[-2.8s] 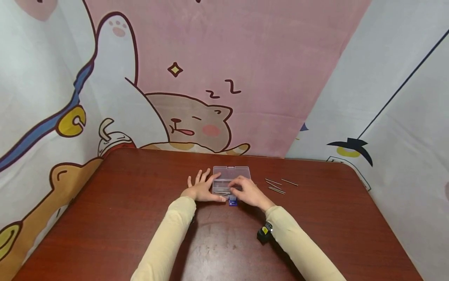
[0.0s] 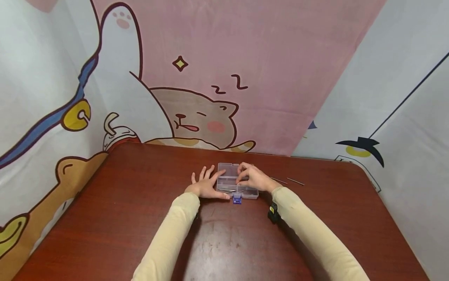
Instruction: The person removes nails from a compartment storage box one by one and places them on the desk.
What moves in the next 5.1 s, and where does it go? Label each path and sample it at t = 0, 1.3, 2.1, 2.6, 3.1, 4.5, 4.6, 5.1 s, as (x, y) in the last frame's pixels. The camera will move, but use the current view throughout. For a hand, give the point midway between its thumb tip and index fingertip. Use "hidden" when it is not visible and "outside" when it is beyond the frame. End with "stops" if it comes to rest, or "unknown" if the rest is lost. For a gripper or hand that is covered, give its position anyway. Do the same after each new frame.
small thin nail: hidden hidden hidden hidden (249, 181) (294, 192) (296, 194) (299, 197)
right hand: (242, 186) (243, 186) (240, 186) (242, 185) (252, 181) (299, 191) (301, 193) (305, 196)

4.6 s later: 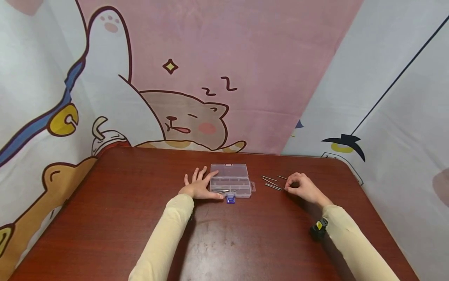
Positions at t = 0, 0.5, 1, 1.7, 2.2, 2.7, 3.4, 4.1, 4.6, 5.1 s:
right hand: (291, 189) (295, 192) (281, 192) (253, 189) (237, 182) (228, 180) (226, 190) stops

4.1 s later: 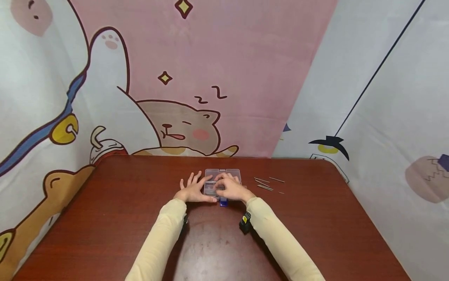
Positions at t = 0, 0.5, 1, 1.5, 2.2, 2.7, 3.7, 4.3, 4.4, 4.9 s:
small thin nail: hidden hidden hidden hidden (229, 186) (241, 186) (268, 189) (279, 188) (279, 189) (285, 192)
right hand: (219, 193) (219, 192) (219, 192) (219, 190) (233, 188) (246, 188) (275, 191) (286, 190) (287, 190) (291, 192)

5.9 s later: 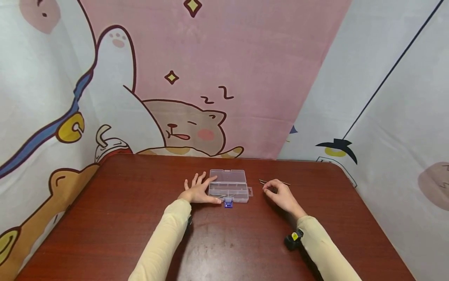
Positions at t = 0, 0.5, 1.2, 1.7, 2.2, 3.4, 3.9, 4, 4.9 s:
right hand: (269, 190) (252, 188) (232, 190) (227, 194) (227, 195) stops

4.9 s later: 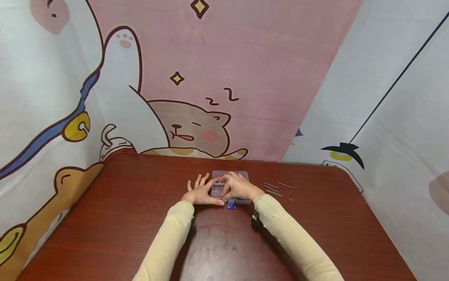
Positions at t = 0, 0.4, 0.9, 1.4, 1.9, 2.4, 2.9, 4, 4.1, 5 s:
short silver nail: hidden hidden hidden hidden (230, 184) (244, 181) (257, 183) (273, 192) hidden hidden
right hand: (227, 200) (227, 200) (227, 200) (227, 197) (235, 185) (249, 183) (265, 186) (279, 194) (280, 191) (259, 189)

